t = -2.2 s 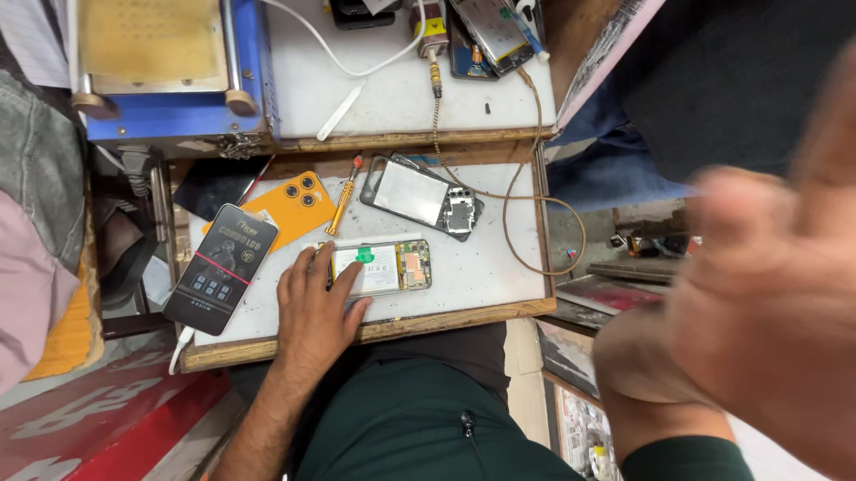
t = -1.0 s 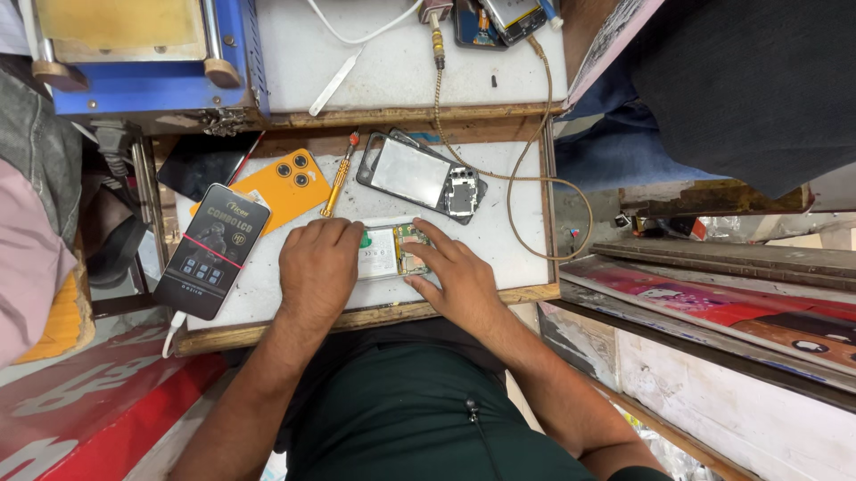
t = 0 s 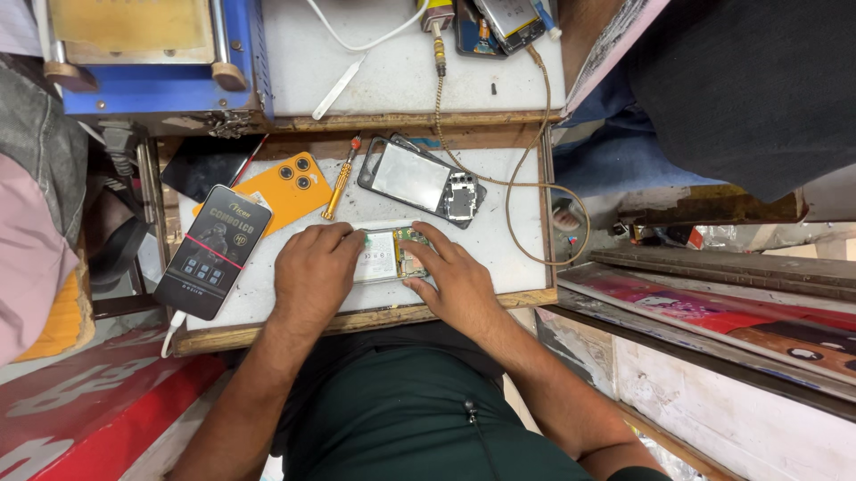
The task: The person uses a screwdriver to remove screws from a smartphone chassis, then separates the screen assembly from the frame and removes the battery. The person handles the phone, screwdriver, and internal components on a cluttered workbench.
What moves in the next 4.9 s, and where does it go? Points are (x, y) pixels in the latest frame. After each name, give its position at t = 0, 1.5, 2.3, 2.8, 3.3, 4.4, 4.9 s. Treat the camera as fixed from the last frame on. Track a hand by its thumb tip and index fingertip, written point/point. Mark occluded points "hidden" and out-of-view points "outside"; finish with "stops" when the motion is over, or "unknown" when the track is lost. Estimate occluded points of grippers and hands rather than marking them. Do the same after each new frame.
left hand: (359, 250)/(359, 234) (358, 234)/(360, 234) (368, 235)/(364, 228) stops
right hand: (405, 286)/(405, 243) (401, 289)/(404, 231) (394, 291)/(399, 227) (393, 290)/(399, 228) (393, 292)/(399, 229) (394, 292)/(399, 230) (420, 262)/(424, 204)

